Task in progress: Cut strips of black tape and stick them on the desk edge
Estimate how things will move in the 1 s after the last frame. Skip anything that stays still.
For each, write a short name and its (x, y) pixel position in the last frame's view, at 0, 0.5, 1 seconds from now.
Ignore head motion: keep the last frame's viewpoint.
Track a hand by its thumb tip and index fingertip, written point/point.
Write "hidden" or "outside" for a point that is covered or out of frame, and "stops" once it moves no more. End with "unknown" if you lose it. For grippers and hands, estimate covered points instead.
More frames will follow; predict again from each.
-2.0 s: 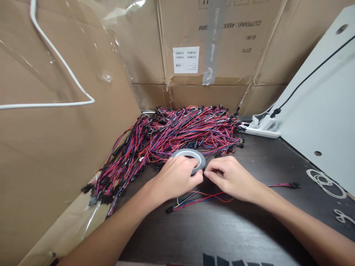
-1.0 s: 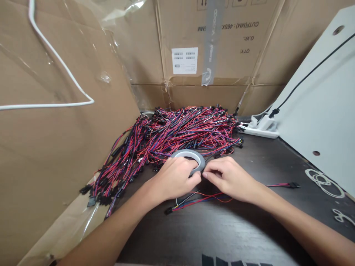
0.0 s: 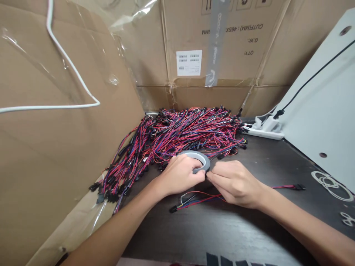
roll of black tape: (194, 162) (186, 152) (191, 159)
left hand: (200, 171)/(194, 178) (195, 161)/(190, 170) (200, 170)/(200, 173)
right hand: (213, 176)/(213, 187) (211, 192)/(206, 205) (208, 164)/(208, 171)

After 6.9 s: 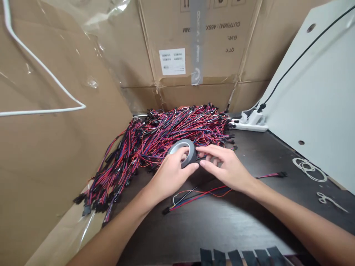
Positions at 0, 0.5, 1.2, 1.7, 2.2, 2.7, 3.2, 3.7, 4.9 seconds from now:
roll of black tape: (183, 153) (186, 156) (187, 156) (185, 154) (184, 154) (183, 155) (181, 159) (181, 160) (183, 161)
left hand: (196, 164)/(197, 156) (196, 173)/(204, 157) (196, 169)/(200, 151) (190, 166)/(199, 164) (195, 162)/(199, 161) (194, 161)/(198, 160) (195, 169)/(198, 171) (194, 171)/(200, 165) (193, 170)/(187, 177)
right hand: (202, 160)/(194, 150) (203, 159)/(198, 161) (202, 161)/(203, 165) (200, 168)/(202, 173) (204, 158)/(202, 161) (206, 157)/(200, 148) (201, 171)/(202, 176) (203, 171)/(204, 180) (200, 174)/(206, 185)

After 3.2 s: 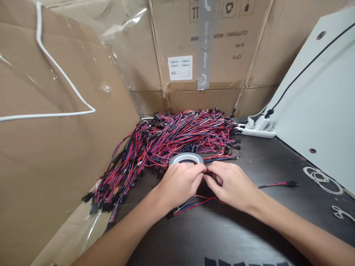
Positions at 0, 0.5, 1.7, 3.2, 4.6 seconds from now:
left hand: (200, 173)/(203, 175) (200, 175)/(206, 169) (198, 174)/(193, 181) (195, 167)/(191, 175) (203, 172)/(207, 171)
right hand: (206, 175)/(208, 181) (208, 175)/(210, 185) (205, 178)/(212, 190) (206, 178)/(213, 192) unknown

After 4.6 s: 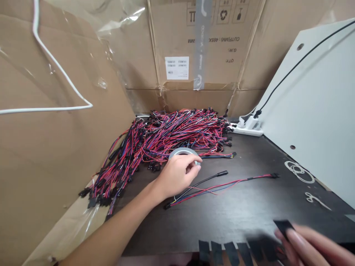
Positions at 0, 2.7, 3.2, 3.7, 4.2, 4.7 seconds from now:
left hand: (198, 166)/(202, 164) (197, 168)/(200, 173) (197, 167)/(200, 173) (192, 166)/(192, 165) (193, 167)/(191, 167) (196, 164)/(200, 153)

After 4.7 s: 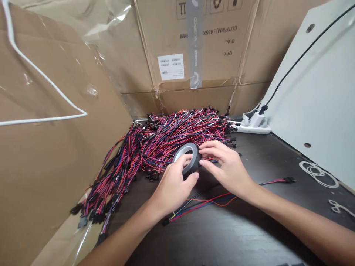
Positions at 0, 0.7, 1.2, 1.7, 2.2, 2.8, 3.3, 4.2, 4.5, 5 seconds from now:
roll of black tape: (186, 159) (189, 162) (187, 158) (185, 159) (182, 164) (179, 166) stops
left hand: (196, 172)/(200, 159) (198, 176)/(203, 160) (196, 173)/(198, 154) (192, 172)/(200, 160) (196, 171)/(203, 170) (195, 175)/(202, 175) (195, 176)/(201, 175) (194, 177)/(197, 179) (194, 178)/(196, 180) (193, 176)/(199, 159)
right hand: (202, 159)/(198, 157) (204, 158)/(206, 161) (205, 161)/(204, 167) (205, 162)/(202, 165) (213, 148)/(209, 146) (204, 172)/(209, 182) (205, 175)/(211, 184) (205, 178)/(212, 187) (206, 178)/(209, 187) (202, 174)/(204, 185)

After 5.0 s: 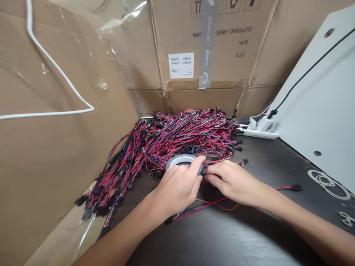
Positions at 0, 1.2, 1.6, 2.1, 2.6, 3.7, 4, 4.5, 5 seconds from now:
roll of black tape: (184, 165) (191, 169) (191, 169) (194, 172) (191, 171) (190, 171) (190, 171) (190, 166) (187, 163)
black tape strip: hidden hidden hidden hidden hidden hidden hidden (203, 173) (201, 193)
left hand: (198, 175)/(205, 159) (197, 177)/(192, 184) (196, 176)/(189, 184) (198, 183)/(187, 189) (198, 178)/(190, 188) (196, 179)/(186, 188) (196, 180)/(186, 187) (196, 173)/(191, 185) (192, 163)/(186, 176)
right hand: (207, 175)/(209, 186) (211, 184)/(221, 194) (210, 181)/(219, 193) (206, 192)/(216, 202) (207, 183)/(214, 197) (204, 187)/(211, 201) (205, 188)/(213, 201) (203, 175)/(213, 188) (207, 197)/(213, 213)

